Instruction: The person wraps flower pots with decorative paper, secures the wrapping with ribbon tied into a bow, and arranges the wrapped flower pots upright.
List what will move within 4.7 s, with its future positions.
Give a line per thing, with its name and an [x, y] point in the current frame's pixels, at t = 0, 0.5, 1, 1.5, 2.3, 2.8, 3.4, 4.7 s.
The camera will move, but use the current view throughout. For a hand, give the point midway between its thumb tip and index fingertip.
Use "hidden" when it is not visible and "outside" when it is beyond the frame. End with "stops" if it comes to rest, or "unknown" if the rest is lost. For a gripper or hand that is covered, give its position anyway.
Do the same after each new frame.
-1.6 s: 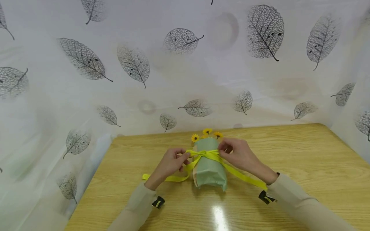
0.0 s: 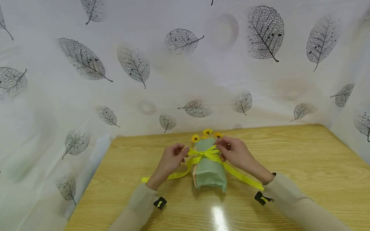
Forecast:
right hand: [216, 147] [221, 149] [220, 147] [214, 144] [217, 152] [217, 154] [222, 155] [224, 146]

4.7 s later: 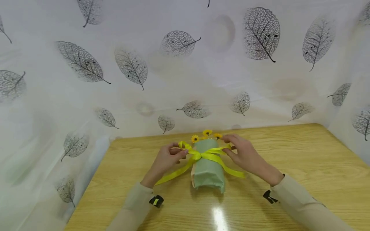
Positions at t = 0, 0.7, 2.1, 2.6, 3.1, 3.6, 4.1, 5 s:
green paper-wrapped pot of yellow flowers: [208, 163] [208, 163] [211, 163] [210, 164] [208, 153] [207, 145] [207, 148] [206, 154]
yellow ribbon: [201, 155] [201, 156] [208, 155] [207, 156] [206, 155] [206, 156] [205, 161] [203, 168]
left hand: [186, 152] [191, 161] [201, 171] [201, 171] [203, 162] [199, 152] [198, 153] [198, 157]
right hand: [223, 146] [214, 163] [220, 162] [221, 167] [215, 158] [215, 151] [214, 152] [213, 153]

